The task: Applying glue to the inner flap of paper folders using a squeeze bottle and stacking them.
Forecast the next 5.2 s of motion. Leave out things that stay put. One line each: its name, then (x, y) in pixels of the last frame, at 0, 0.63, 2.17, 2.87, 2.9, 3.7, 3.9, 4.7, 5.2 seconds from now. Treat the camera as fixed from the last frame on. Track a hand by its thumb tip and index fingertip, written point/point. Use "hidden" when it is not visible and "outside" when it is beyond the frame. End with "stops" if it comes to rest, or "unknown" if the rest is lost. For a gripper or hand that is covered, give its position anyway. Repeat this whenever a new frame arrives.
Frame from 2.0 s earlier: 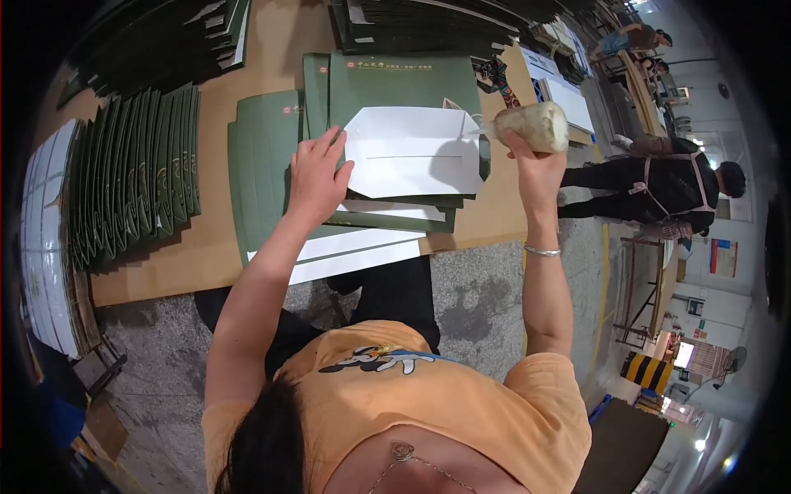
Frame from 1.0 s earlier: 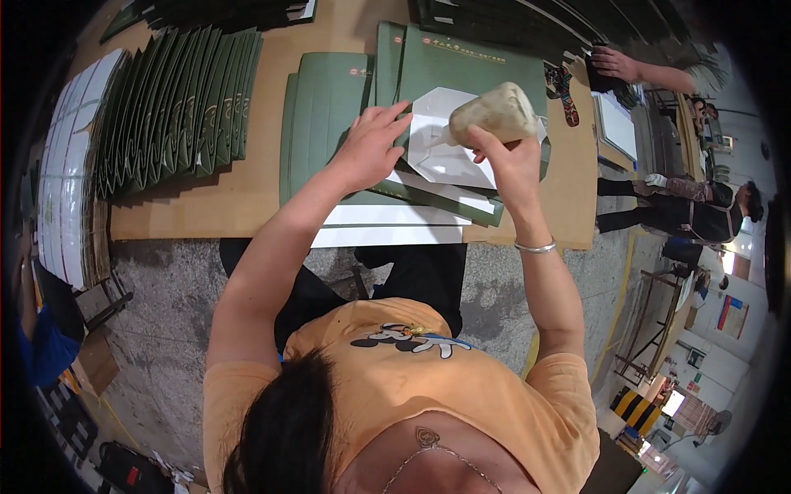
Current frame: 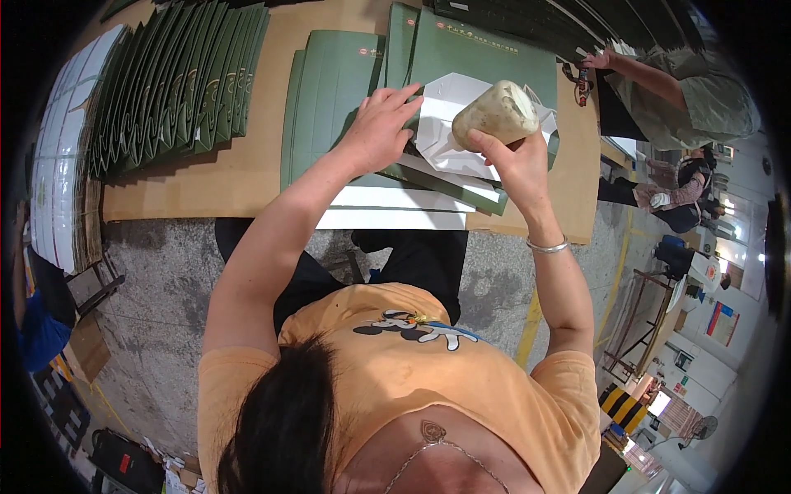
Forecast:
glue squeeze bottle: (494, 116) (522, 138) hidden (622, 177) (619, 178) (616, 190) (608, 192) (681, 229) (592, 224)
green paper folder: (480, 89) (482, 92) (486, 103) (485, 101) (485, 102) (484, 102) (484, 104) (459, 97) (474, 92)
left hand: (404, 131)/(420, 97) (405, 130)/(420, 97) (395, 132)/(414, 98) (394, 133)/(413, 99) (394, 133)/(413, 99) (397, 129)/(415, 96) (397, 132)/(415, 98) (371, 139)/(389, 92) (373, 124)/(390, 70)
right hand: (469, 135)/(492, 106) (487, 150)/(509, 122) unknown

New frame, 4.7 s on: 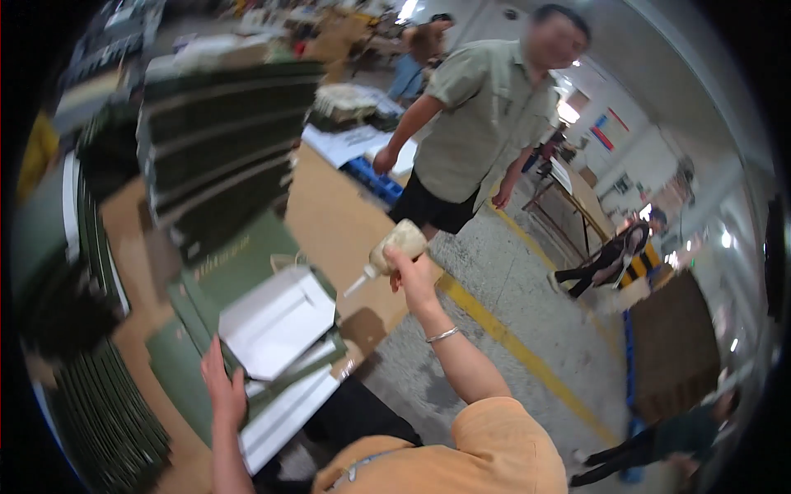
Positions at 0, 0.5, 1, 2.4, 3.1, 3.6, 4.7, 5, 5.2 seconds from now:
glue squeeze bottle: (395, 249) (383, 279) (369, 290) stops
green paper folder: (257, 296) (269, 280) (279, 281) (248, 287) (247, 275) (256, 286) (167, 364) (138, 379) (137, 386)
left hand: (238, 373)/(218, 337) (233, 361)/(207, 319) (234, 349)/(229, 322) (244, 340)/(225, 335) (239, 325)/(221, 322) (256, 322)/(236, 318) (161, 402)/(154, 399) (168, 398)/(160, 392) (164, 413)/(156, 398)
right hand: (390, 250)/(393, 252) (368, 272)/(379, 280) (345, 282)/(325, 264) (293, 297)/(313, 266) (287, 280)/(308, 248) (308, 278)/(324, 254) (208, 365)/(223, 329) (169, 430)/(161, 412) (183, 409)/(183, 400)

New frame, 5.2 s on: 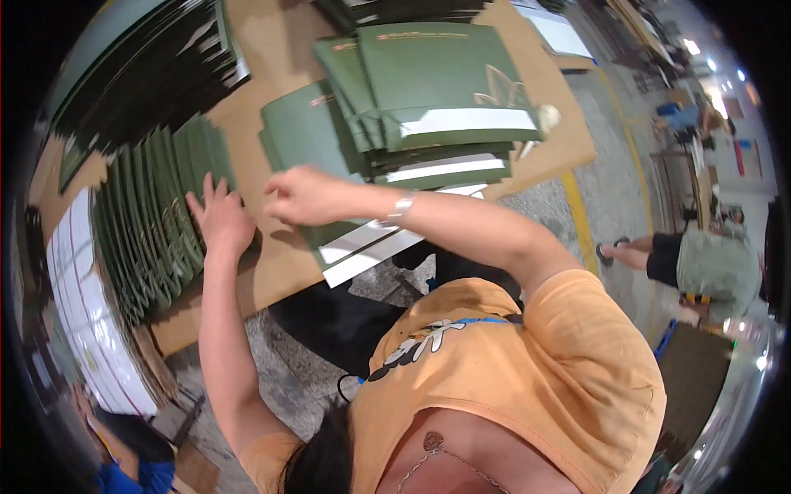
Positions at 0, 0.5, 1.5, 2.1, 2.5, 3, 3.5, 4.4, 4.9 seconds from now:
glue squeeze bottle: (544, 121) (544, 121) (524, 124) (543, 92) (460, 93) (447, 83) (454, 91) (554, 100) (553, 103)
green paper folder: (220, 173) (238, 188) stops
green paper folder: (445, 84) (460, 91) (436, 98) (450, 97) (443, 100) stops
left hand: (244, 209)/(239, 191) (389, 139)/(400, 122) (372, 156)/(369, 135) (394, 156)/(387, 126) (395, 163)/(382, 123) (397, 161)/(383, 122) (398, 160)/(384, 122) (390, 161)/(377, 122) (382, 157)/(379, 123)
right hand: (275, 202)/(278, 193) (511, 118)/(510, 131) (520, 112)/(528, 130) (548, 93)/(537, 83) (437, 111)/(462, 81) (424, 107)/(452, 71) (434, 110)/(461, 76) (539, 103)/(560, 93) (546, 102)/(550, 94)

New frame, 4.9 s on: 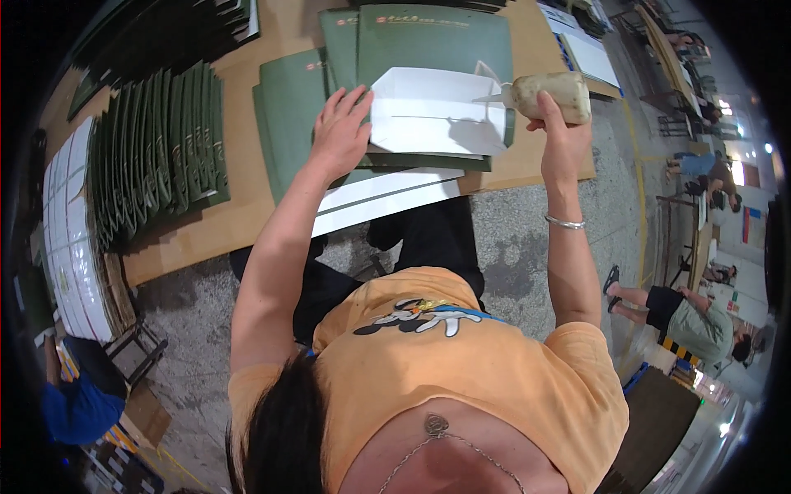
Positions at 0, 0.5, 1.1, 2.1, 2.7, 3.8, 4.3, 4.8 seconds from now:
glue squeeze bottle: (549, 98) (427, 94) (430, 102) (503, 122) (542, 136) (563, 130) (575, 138) (575, 135)
right hand: (539, 93)/(548, 88) (413, 105)/(437, 85) (418, 113)/(441, 90) (485, 132)/(506, 109) (526, 139)/(545, 126) (550, 126)/(559, 126) (583, 127)/(571, 133) (580, 122)/(570, 133)

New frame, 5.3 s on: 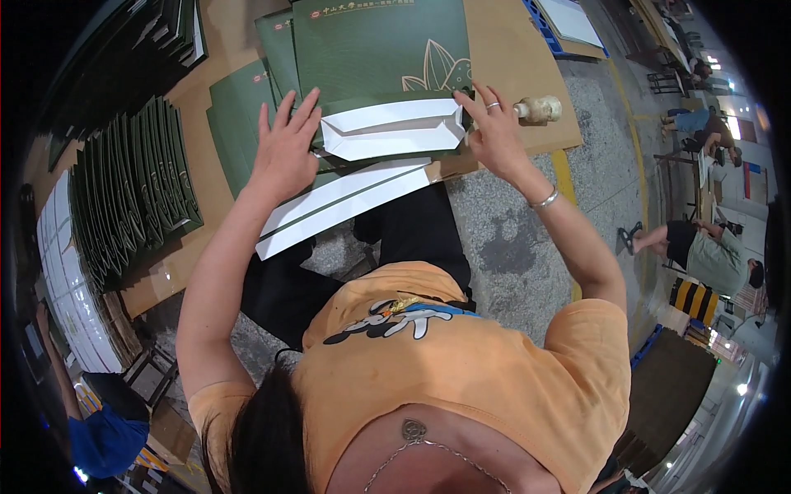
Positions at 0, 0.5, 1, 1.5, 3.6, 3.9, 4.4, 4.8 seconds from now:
glue squeeze bottle: (538, 110) (538, 110) (538, 110) (538, 110) (538, 110) (531, 117) (558, 86) (369, 39)
green paper folder: (386, 72) (379, 63) (379, 62) (371, 51) (184, 162) stops
green paper folder: (279, 53) (279, 53) (279, 53) (279, 53) (351, 70) (354, 69) (346, 69) (353, 69)
left hand: (309, 150)/(314, 110) (354, 121)/(332, 112) (364, 122)/(344, 104) (328, 114)/(308, 99) (312, 95)/(304, 84) (313, 112)/(306, 100) (305, 140)/(291, 107) (322, 138)/(303, 98)
right hand: (483, 127)/(464, 90) (428, 120)/(454, 89) (413, 117)/(433, 96) (428, 88)/(469, 59) (420, 118)/(421, 120) (537, 92)/(542, 111) (568, 89)/(551, 77) (376, 58)/(394, 25)

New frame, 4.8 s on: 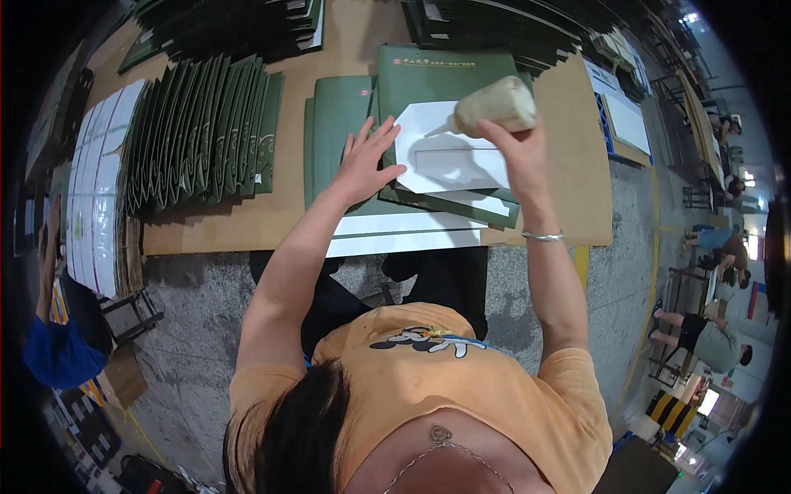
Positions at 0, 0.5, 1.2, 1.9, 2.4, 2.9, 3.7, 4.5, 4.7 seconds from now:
glue squeeze bottle: (494, 107) (443, 98) (452, 101) (439, 134) (450, 145) (479, 153) (557, 166) (583, 154) (580, 156)
right hand: (486, 122)/(505, 98) (428, 115)/(458, 87) (439, 118)/(466, 90) (430, 152)/(454, 122) (440, 163)/(461, 133) (468, 170)/(490, 142) (543, 176)/(565, 155) (570, 160)/(592, 144) (568, 164)/(589, 147)

